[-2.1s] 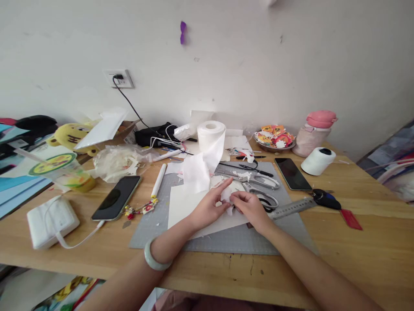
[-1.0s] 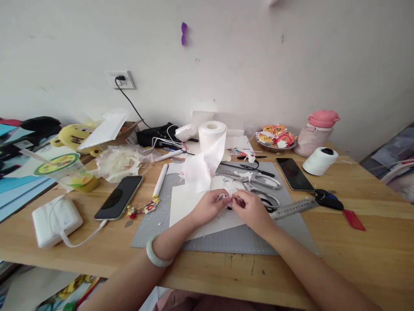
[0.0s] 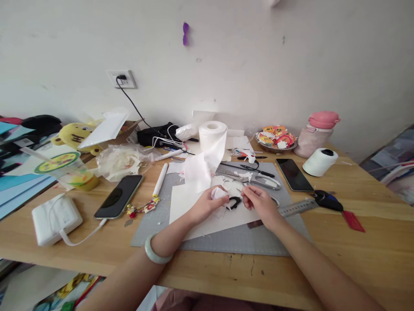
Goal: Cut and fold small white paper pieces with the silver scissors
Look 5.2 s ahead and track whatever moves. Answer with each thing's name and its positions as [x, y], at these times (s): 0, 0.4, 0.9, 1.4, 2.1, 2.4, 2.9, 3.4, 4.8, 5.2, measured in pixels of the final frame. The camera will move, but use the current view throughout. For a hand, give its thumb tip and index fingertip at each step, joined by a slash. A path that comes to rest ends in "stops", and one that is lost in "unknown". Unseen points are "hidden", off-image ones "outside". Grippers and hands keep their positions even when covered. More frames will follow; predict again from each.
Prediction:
small white paper piece: [219, 194] [219, 191] [218, 190] [214, 188] [216, 197] [221, 204] [218, 198] [214, 190] [220, 193] [221, 194]
left hand: [230, 197]/[227, 198] [229, 197]/[227, 194] [225, 196]/[227, 194] [223, 199]/[215, 190] [222, 201]/[220, 194] [225, 202]/[222, 199] [221, 201]/[221, 196] [221, 194]/[218, 190] [226, 200]/[227, 189] [226, 196]/[229, 194]
right hand: [242, 188]/[244, 198] [240, 193]/[236, 189] [246, 200]/[239, 192] [249, 201]/[243, 193] [236, 194]/[239, 193] [229, 199]/[231, 201] [228, 200]/[231, 201] [231, 208]/[225, 210] [228, 200]/[228, 192] [231, 195]/[234, 202]

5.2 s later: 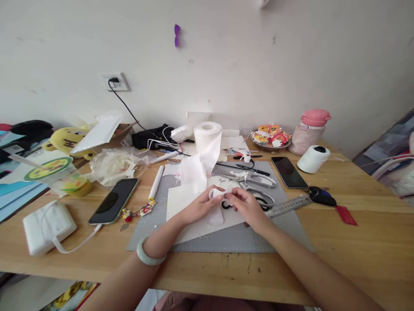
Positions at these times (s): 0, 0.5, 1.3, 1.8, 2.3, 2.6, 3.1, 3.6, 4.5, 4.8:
small white paper piece: [217, 194] [218, 197] [217, 196] [219, 200] [226, 202] [227, 204] [227, 203] [216, 193] [219, 197] [222, 201]
left hand: [221, 195]/[225, 193] [224, 199]/[218, 195] [224, 201]/[219, 195] [228, 207]/[223, 206] [227, 197]/[223, 207] [229, 197]/[228, 209] [225, 193]/[229, 205] [224, 193]/[222, 197] [232, 206]/[226, 200] [230, 200]/[228, 204]
right hand: [226, 195]/[230, 201] [223, 199]/[223, 193] [227, 195]/[232, 199] [224, 197]/[227, 203] [224, 196]/[228, 204] [226, 195]/[229, 207] [230, 193]/[231, 206] [230, 191]/[230, 200] [226, 193]/[225, 206] [224, 197]/[226, 206]

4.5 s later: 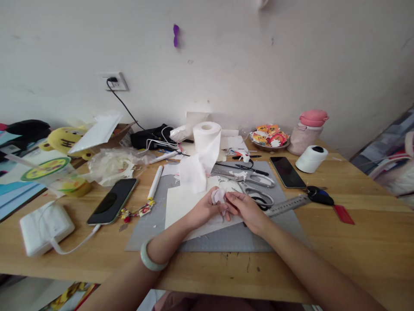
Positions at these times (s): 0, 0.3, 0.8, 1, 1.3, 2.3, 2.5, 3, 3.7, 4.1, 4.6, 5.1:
small white paper piece: [219, 197] [221, 200] [224, 203] [225, 203] [226, 199] [218, 197] [222, 203] [227, 206] [215, 193] [219, 197] [222, 202] [219, 197]
left hand: [231, 206]/[225, 200] [230, 200]/[227, 204] [229, 195]/[228, 211] [228, 198]/[228, 213] [222, 193]/[228, 205] [222, 188]/[221, 195] [224, 192]/[223, 196] [228, 197]/[225, 210] [222, 192]/[221, 198] [231, 202]/[224, 201] [232, 210]/[230, 208] [229, 203]/[227, 203]
right hand: [225, 193]/[224, 206] [224, 196]/[225, 206] [225, 197]/[229, 206] [228, 198]/[231, 208] [235, 189]/[230, 197] [227, 193]/[228, 201] [225, 195]/[227, 203] [225, 199]/[228, 207] [224, 201]/[226, 206] [226, 195]/[226, 202] [223, 202]/[228, 209] [233, 190]/[236, 199]

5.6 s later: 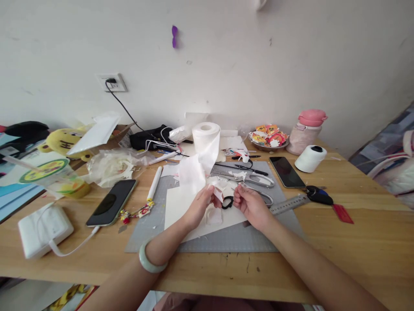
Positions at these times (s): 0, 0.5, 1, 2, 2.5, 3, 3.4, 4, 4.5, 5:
silver scissors: [248, 181] [248, 181] [248, 181] [248, 181] [248, 181] [248, 181] [248, 181] [248, 181] [248, 181] [242, 189]
small white paper piece: [217, 192] [214, 206] [217, 203] [215, 197] [208, 188] [219, 202] [215, 185] [214, 194] [210, 192] [206, 186]
left hand: [214, 186]/[221, 198] [217, 230]/[213, 200] [222, 214]/[216, 189] [223, 206]/[214, 185] [207, 181]/[210, 190] [221, 198]/[217, 201] [217, 191]/[207, 191] [218, 197]/[222, 192] [213, 193]/[218, 184] [207, 190]/[211, 177]
right hand: [237, 184]/[238, 193] [225, 200]/[228, 204] [227, 199]/[224, 198] [228, 198]/[223, 202] [219, 212]/[222, 207] [225, 199]/[225, 203] [228, 194]/[226, 204] [226, 195]/[225, 206] [244, 181]/[242, 188] [249, 193]/[251, 183]

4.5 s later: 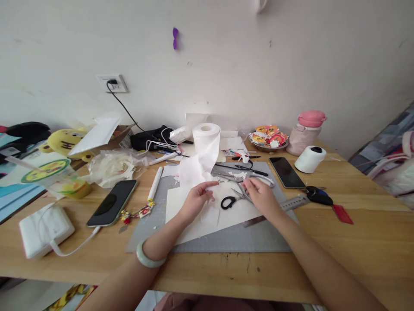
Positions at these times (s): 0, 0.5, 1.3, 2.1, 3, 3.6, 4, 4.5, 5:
silver scissors: [245, 183] [243, 189] [220, 192] [218, 195] [218, 196] [218, 197] [217, 198] [226, 188] [234, 189]
small white paper piece: [211, 192] [206, 186] [193, 180] [193, 176] [195, 175] [195, 176] [195, 176] [195, 176] [211, 188]
left hand: [213, 193]/[219, 184] [208, 190]/[212, 177] [192, 179]/[190, 166] [192, 177]/[186, 161] [198, 181]/[194, 163] [197, 183]/[194, 163] [196, 183]/[193, 162] [194, 181]/[190, 162] [216, 198]/[217, 171]
right hand: [245, 182]/[242, 189] [249, 193]/[251, 183] [237, 202]/[227, 208] [237, 209]/[226, 211] [231, 210]/[222, 211] [229, 210]/[222, 211] [228, 211]/[221, 211] [233, 207]/[237, 203] [235, 193]/[237, 190]

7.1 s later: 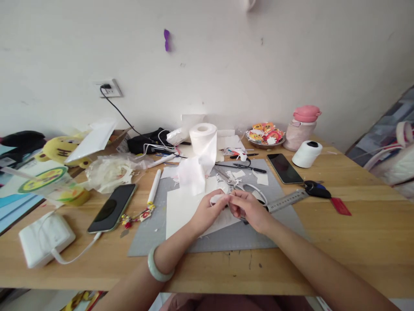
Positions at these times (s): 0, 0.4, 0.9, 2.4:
small white paper piece: [219, 199] [218, 188] [223, 191] [221, 195]
left hand: [229, 195]/[225, 207] [225, 179]/[223, 203] [231, 187]/[232, 202] [222, 182]/[223, 191]
right hand: [227, 196]/[235, 206] [242, 178]/[239, 189] [228, 195]/[229, 200] [224, 199]/[228, 203]

